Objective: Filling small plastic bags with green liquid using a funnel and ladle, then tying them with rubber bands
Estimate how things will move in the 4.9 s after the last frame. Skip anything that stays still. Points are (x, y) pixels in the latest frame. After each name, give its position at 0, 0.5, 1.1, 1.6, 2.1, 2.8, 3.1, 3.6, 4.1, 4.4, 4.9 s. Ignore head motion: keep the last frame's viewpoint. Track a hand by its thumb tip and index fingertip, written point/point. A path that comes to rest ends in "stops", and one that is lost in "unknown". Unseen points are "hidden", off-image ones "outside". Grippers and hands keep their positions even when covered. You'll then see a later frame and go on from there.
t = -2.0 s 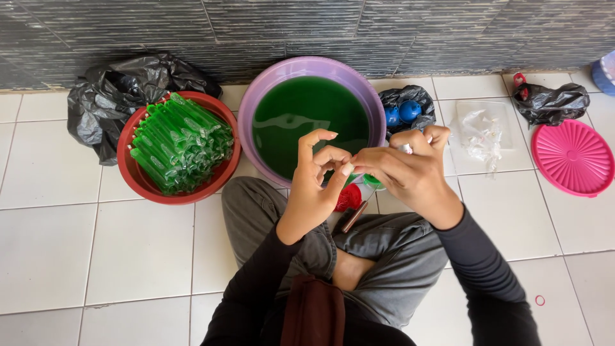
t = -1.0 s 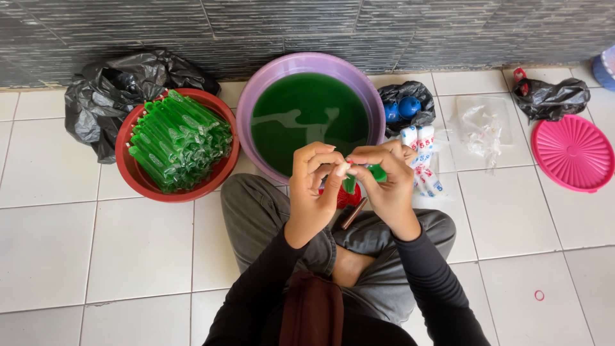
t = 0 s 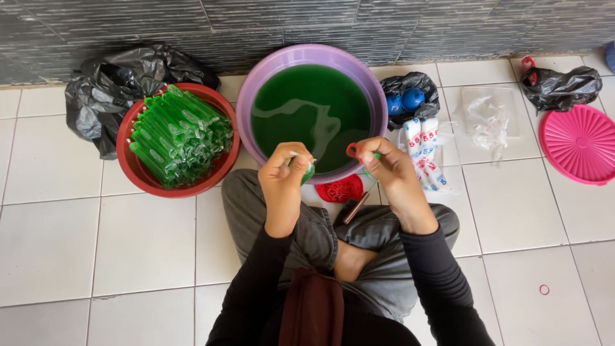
small plastic tube bag: (307, 172) (337, 188) (328, 168) (407, 218) (443, 170) (386, 215) (354, 152) (347, 136) (324, 186) (334, 166) (337, 170)
red rubber band: (352, 150) (343, 165) (377, 162) hidden hidden hidden hidden hidden (336, 157) (346, 160) hidden
left hand: (310, 153)/(310, 164) (339, 164)/(337, 167) (341, 141)/(336, 144) (408, 158)/(394, 159) (426, 151)/(412, 145) (401, 165)/(390, 166) (372, 141)/(368, 142) (351, 148)/(353, 131) (321, 143)/(323, 153) (324, 147)/(329, 157) (342, 149)/(338, 164)
right hand: (363, 151)/(358, 159) (344, 172)/(348, 173) (449, 184)/(449, 191) (436, 125)/(420, 153) (327, 172)/(318, 170) (391, 156)/(375, 166) (342, 175)/(345, 151) (346, 162)/(345, 158) (355, 165)/(349, 178) (375, 158)/(366, 172) (340, 170)/(333, 167)

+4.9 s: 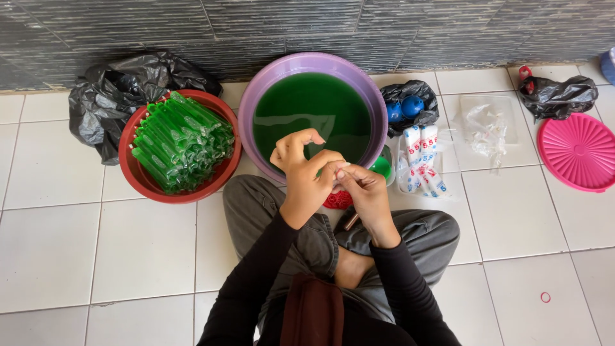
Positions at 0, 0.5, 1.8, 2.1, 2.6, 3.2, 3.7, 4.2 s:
small plastic tube bag: (337, 172) (341, 177) (347, 177) (331, 178) (335, 168) (333, 194) (336, 170) (298, 181)
red rubber band: hidden hidden (355, 160) (353, 165) (342, 157) (343, 165) (343, 160) (285, 151)
left hand: (342, 152)/(338, 167) (339, 159)/(336, 165) (346, 170)/(346, 182) (355, 173)/(356, 180) (342, 152)/(336, 155) (337, 161)/(338, 158) (344, 180)/(338, 151) (291, 168)/(273, 144)
right hand: (339, 173)/(333, 170) (342, 172)/(345, 171) (357, 160)/(369, 144) (350, 156)/(355, 135) (336, 165)/(345, 153) (351, 161)/(353, 157) (361, 144)/(354, 125) (308, 211)/(298, 194)

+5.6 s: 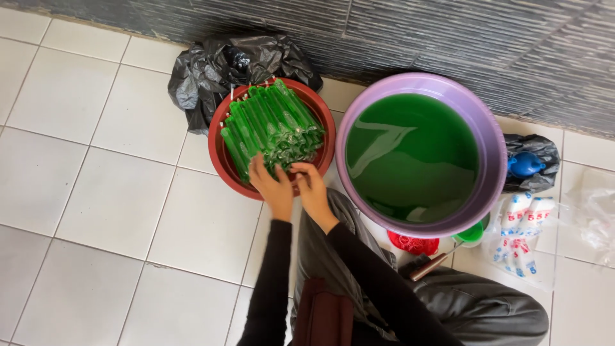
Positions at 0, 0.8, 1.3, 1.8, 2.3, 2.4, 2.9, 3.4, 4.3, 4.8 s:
small plastic tube bag: (237, 149) (242, 135) stops
small plastic tube bag: hidden hidden hidden (490, 247) (532, 260) (514, 262) (425, 260) (467, 286) (458, 284) (453, 288)
green plastic funnel: (470, 230) (470, 230) (470, 230) (470, 230) (470, 230) (470, 230) (469, 225) (507, 257) (522, 290) (518, 294)
left hand: (277, 168)/(259, 153) (463, 276)/(475, 260) (512, 275)/(524, 264) (498, 272)/(502, 260) (514, 251)/(512, 266) (515, 246)/(510, 267) (442, 253)/(446, 261) (481, 290)/(479, 296) (465, 284)/(469, 290) (467, 290)/(470, 283)
right hand: (299, 175)/(292, 166) (501, 278)/(510, 270) (527, 245)/(531, 239) (513, 235)/(522, 238) (547, 263)/(549, 266) (515, 279)/(518, 280) (461, 247)/(471, 230) (508, 280)/(506, 277) (533, 319)/(528, 317) (541, 328)/(524, 319)

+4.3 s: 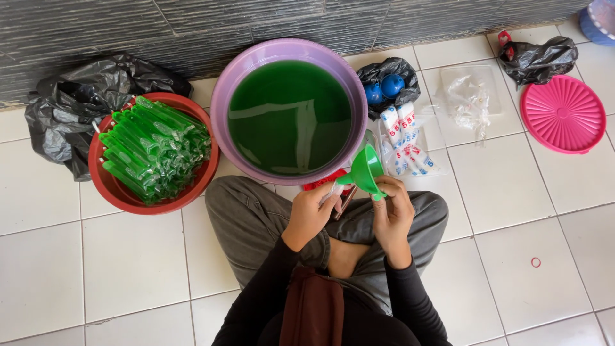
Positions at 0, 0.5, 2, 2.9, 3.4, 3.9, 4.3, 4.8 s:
small plastic tube bag: (332, 195) (331, 201) hidden hidden hidden hidden (303, 178) (300, 181)
green plastic funnel: (363, 173) (357, 176) (301, 184) (307, 181) (290, 176) (300, 152) (299, 137) (296, 134)
metal ladle with brown handle: (351, 195) (351, 195) (366, 180) (337, 120) (333, 149) (349, 154) (345, 146) (352, 142)
left hand: (337, 193)/(341, 196) (340, 197)/(343, 191) (301, 191)/(279, 166) (310, 192)/(294, 164) (289, 192)/(274, 162) (305, 166)/(283, 138) (311, 146)/(282, 122) (302, 147)/(279, 118)
right hand: (376, 190)/(374, 191) (376, 192)/(368, 193) (353, 197)/(367, 185) (339, 143)/(345, 131) (348, 152)/(344, 157) (365, 165)/(357, 158) (370, 192)/(366, 165) (371, 193)/(372, 169)

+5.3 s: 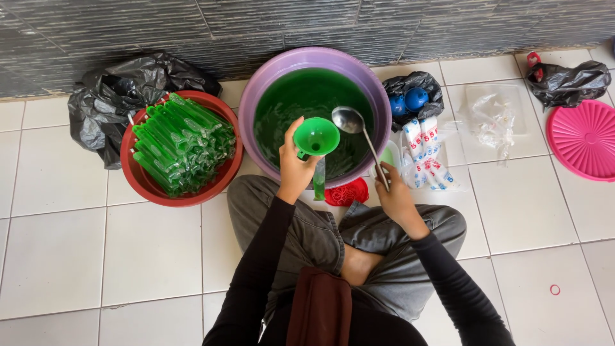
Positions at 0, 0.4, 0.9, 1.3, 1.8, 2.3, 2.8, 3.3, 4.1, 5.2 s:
small plastic tube bag: (319, 181) (315, 181) (308, 181) (316, 181) (319, 179) (319, 179) (317, 179) (317, 180) hidden (370, 172)
green plastic funnel: (316, 137) (309, 136) (302, 136) (327, 132) (323, 129) (324, 130) (315, 129) (316, 129) (376, 163) (398, 156)
metal ladle with brown handle: (371, 146) (353, 168) (378, 145) (375, 144) (374, 146) (375, 146) (381, 144) (371, 157) (387, 191) (380, 194)
left hand: (323, 152)/(301, 118) (316, 150)/(292, 118) (313, 149)/(285, 122) (334, 148)/(315, 114) (333, 144)/(309, 110) (332, 145)/(308, 110) (327, 146)/(302, 110) (326, 147)/(302, 111) (369, 170)/(367, 141) (379, 172)/(379, 150)
right hand: (378, 181)/(381, 164) (366, 180)/(362, 173) (398, 158)/(386, 150) (400, 165)/(388, 150) (402, 174)/(389, 153) (403, 173)/(390, 154) (404, 168)/(394, 154) (379, 184)/(382, 169) (385, 211)/(388, 205) (403, 178)/(404, 174)

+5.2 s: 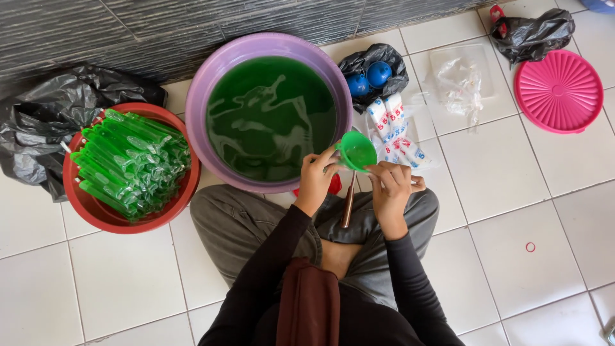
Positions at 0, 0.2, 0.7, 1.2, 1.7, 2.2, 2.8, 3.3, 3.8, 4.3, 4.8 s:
small plastic tube bag: (333, 169) (331, 174) (329, 174) (330, 194) (317, 201) (304, 189) (307, 190) (302, 200) (319, 216) (323, 176) (349, 215)
green plastic funnel: (357, 153) (371, 146) (349, 149) (349, 149) (349, 149) (349, 149) (349, 149) (349, 149) (349, 149) (349, 149) hidden
red rubber band: hidden hidden hidden hidden hidden hidden hidden (337, 191) (325, 195) (330, 183) (339, 164)
left hand: (344, 167)/(339, 144) (338, 164)/(337, 146) (335, 167)/(337, 157) (340, 189)/(335, 146) (332, 187)/(321, 185) (315, 183)/(306, 188) (317, 186)/(311, 192) (316, 197)/(311, 199) (333, 212)/(324, 209) (331, 179)/(319, 180) (331, 184)/(326, 186)
right hand: (367, 171)/(367, 168) (382, 163)/(385, 164) (354, 164)/(353, 158) (332, 176)/(330, 169) (318, 177)/(317, 174) (340, 185)/(339, 186) (337, 184)/(337, 184) (333, 187)/(340, 186) (332, 193)/(330, 193) (453, 212)/(437, 226) (365, 138)/(352, 162)

